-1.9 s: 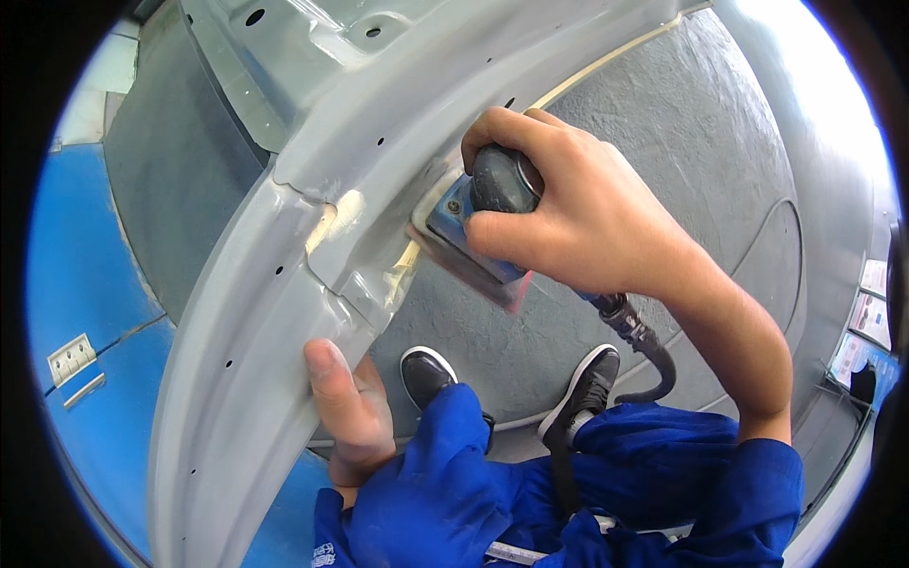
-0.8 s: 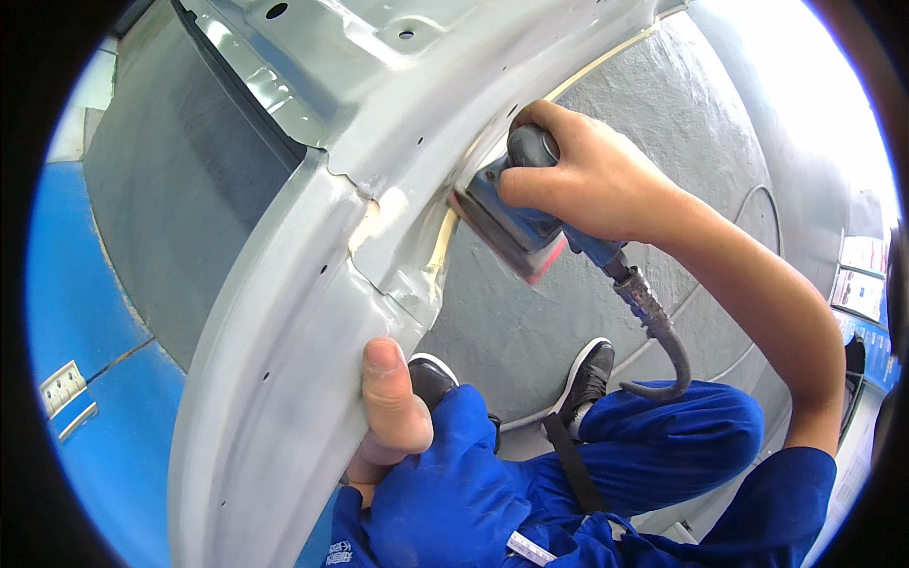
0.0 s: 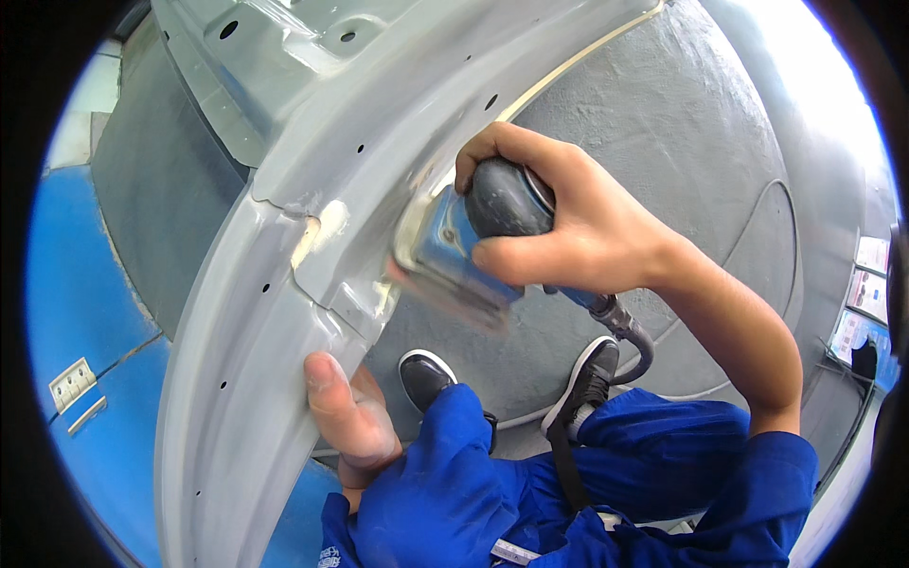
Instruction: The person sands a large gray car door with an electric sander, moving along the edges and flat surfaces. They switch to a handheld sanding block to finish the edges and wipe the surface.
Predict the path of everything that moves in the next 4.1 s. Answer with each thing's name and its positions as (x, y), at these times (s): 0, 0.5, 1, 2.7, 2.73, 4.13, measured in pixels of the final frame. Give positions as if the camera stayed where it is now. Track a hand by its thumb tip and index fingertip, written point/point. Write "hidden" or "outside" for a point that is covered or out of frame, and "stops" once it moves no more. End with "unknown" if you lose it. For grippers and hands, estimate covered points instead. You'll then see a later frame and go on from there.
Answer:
blue and black power sander: (473, 239) (476, 225) (503, 172) (556, 95) (562, 91) (491, 171)
red and gray sanding pad: (443, 295) (456, 288) (483, 214) (540, 127) (544, 123) hidden
right hand: (493, 260)/(470, 181) (505, 243)/(477, 168) (513, 186)/(521, 119) (551, 112)/(573, 66) (556, 106)/(578, 61) (510, 192)/(518, 127)

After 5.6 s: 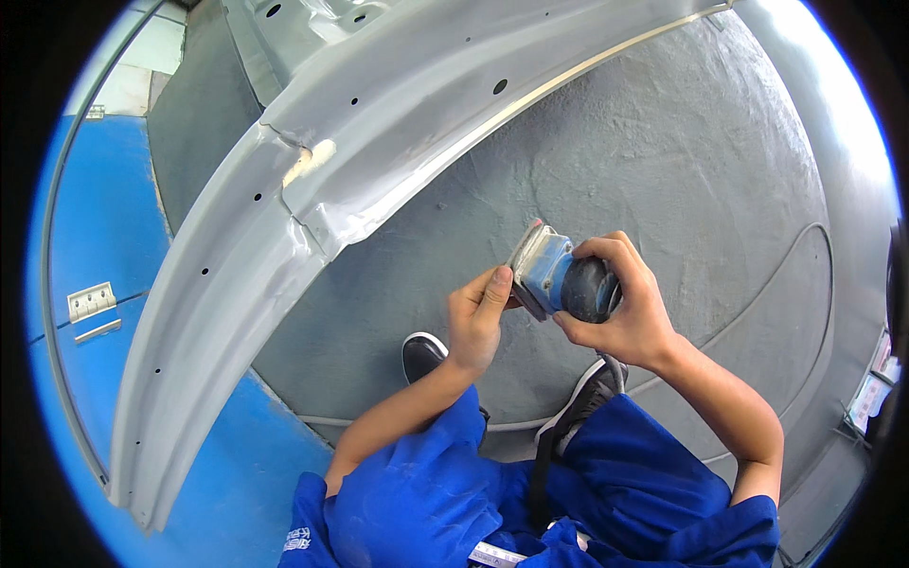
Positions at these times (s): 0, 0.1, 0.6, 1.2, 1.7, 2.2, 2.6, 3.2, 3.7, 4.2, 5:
blue and black power sander: (564, 278) (564, 279) (566, 284) (568, 270) (554, 266) (555, 187) (554, 199) (527, 160) (454, 183) (418, 197) (473, 178)
red and gray sanding pad: (520, 270) (519, 270) (515, 269) (502, 259) (504, 261) (483, 155) (508, 158) (460, 144) (390, 150) (328, 163) (408, 149)
left hand: (499, 269)/(529, 273) (503, 274)/(530, 275) (492, 266)/(522, 271) (466, 250)/(496, 248) (492, 270)/(506, 246) (496, 258)/(556, 221) (555, 194)/(574, 179) (329, 273)/(367, 228) (129, 366)/(138, 381) (134, 351)/(142, 376) (137, 357)/(147, 382)
right hand: (566, 318)/(578, 253) (565, 316)/(579, 249) (569, 321)/(584, 257) (571, 302)/(585, 240) (555, 303)/(574, 224) (575, 265)/(560, 213) (571, 289)/(581, 217) (549, 244)/(560, 156) (502, 246)/(501, 143) (482, 273)/(482, 149) (520, 239)/(527, 138)

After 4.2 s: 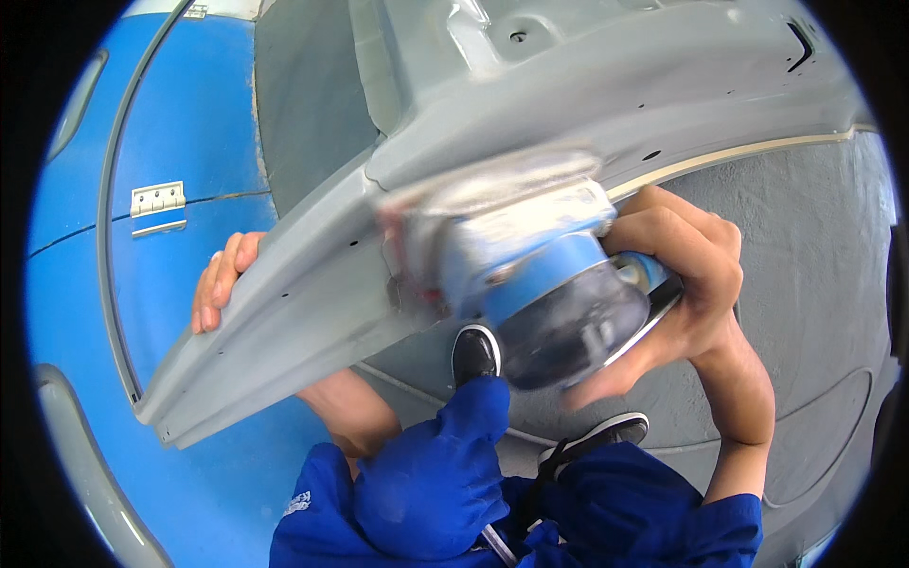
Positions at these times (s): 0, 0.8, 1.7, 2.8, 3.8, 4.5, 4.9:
blue and black power sander: (533, 270) (592, 249) (738, 184) (678, 192) (533, 239) (572, 258) (546, 246)
red and gray sanding pad: (447, 192) (537, 188) (705, 140) (648, 142) (436, 225) (480, 234) (446, 215)
left hand: (195, 311)/(200, 336) (198, 322)/(205, 346) (180, 309)/(190, 341) (202, 289)/(208, 320) (214, 311)/(213, 308) (216, 320)/(215, 313) (210, 323)/(210, 316)
right hand: (562, 370)/(616, 246) (610, 329)/(662, 234) (723, 251)/(762, 188) (686, 253)/(720, 194) (561, 342)/(617, 249) (591, 343)/(637, 250) (563, 363)/(610, 250)

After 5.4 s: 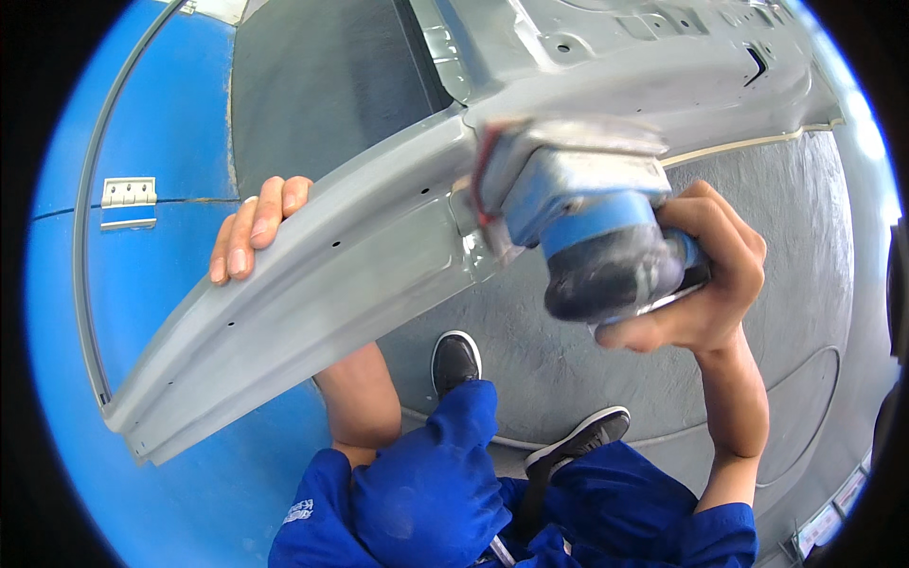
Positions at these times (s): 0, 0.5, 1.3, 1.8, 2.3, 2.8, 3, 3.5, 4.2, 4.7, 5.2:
blue and black power sander: (594, 220) (548, 229) (536, 281) (603, 233) (606, 234) (614, 250) (622, 256) (648, 330) (589, 337) (579, 355) (581, 374)
red and gray sanding pad: (487, 177) (425, 189) (436, 295) (511, 236) (534, 195) (548, 230) (560, 235) (577, 300) (547, 300) (558, 308) (567, 314)
left hand: (208, 295)/(209, 292) (218, 291)/(220, 286) (233, 262)/(243, 301) (222, 295)/(241, 293) (212, 272)/(220, 298) (219, 321)/(228, 322) (232, 301)/(237, 304) (393, 267)/(443, 221) (534, 285)/(569, 284) (526, 299)/(554, 313) (521, 293)/(543, 303)
right hand: (565, 348)/(634, 221) (561, 353)/(625, 225) (581, 184)/(616, 318) (683, 187)/(643, 255) (616, 297)/(636, 235) (648, 318)/(646, 254) (690, 344)/(664, 269) (672, 401)/(676, 325) (577, 387)/(619, 306) (572, 396)/(591, 339) (570, 420)/(589, 366)

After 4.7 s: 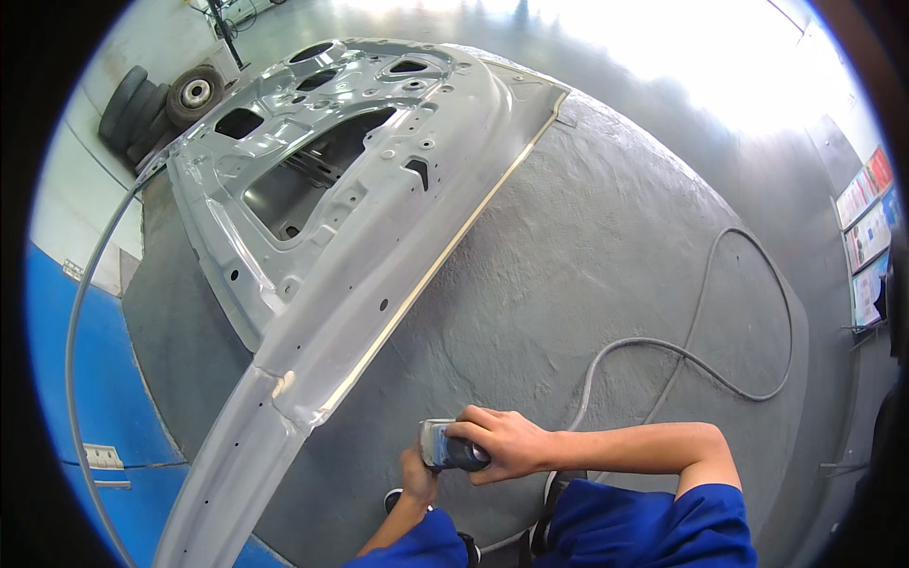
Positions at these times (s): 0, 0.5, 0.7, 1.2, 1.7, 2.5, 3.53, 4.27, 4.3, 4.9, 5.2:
blue and black power sander: (450, 446) (451, 456) (455, 436) (454, 438) (461, 444) (525, 330) (485, 365) (468, 369) stops
red and gray sanding pad: (418, 425) (436, 425) (429, 434) (432, 433) (438, 447) (488, 432) (494, 470) stops
left hand: (409, 433)/(440, 430) (409, 432)/(432, 429) (422, 427)/(442, 419) (424, 432)/(447, 421) (430, 435)/(445, 431) (465, 426)/(474, 424) (499, 405)/(504, 409) (498, 408)/(496, 424) (499, 408)/(497, 425) (496, 407)/(496, 421) (489, 408)/(494, 419)
right hand: (475, 475)/(446, 430) (477, 491)/(446, 447) (483, 466)/(456, 422) (480, 463)/(454, 424) (487, 469)/(460, 434) (547, 306)/(517, 320) (506, 346)/(485, 343) (466, 356)/(473, 330) (464, 357)/(472, 330) (466, 350)/(469, 332) (472, 345)/(466, 334)

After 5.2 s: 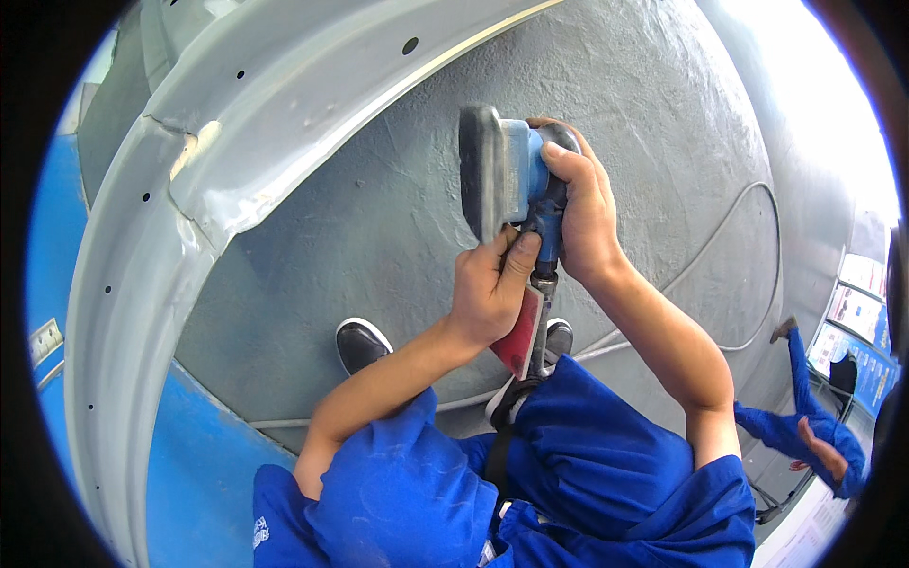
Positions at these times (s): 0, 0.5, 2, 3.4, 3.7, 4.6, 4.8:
blue and black power sander: (517, 170) (511, 186) (540, 161) (533, 157) (612, 121) (685, 224) (685, 224)
red and gray sanding pad: (520, 332) (501, 330) (531, 325) (518, 321) (445, 286) (709, 102) (700, 85)
left hand: (535, 242)/(529, 258) (527, 251)/(521, 229) (546, 227)/(542, 216) (530, 220)/(535, 216) (446, 213)/(474, 226) (706, 45)/(715, 62) (715, 33)/(703, 27)
right hand: (546, 144)/(526, 129) (545, 156)/(513, 144) (575, 148)/(557, 132) (548, 140)/(548, 127) (611, 122)/(636, 101) (717, 135)/(677, 112) (711, 79)/(665, 63)

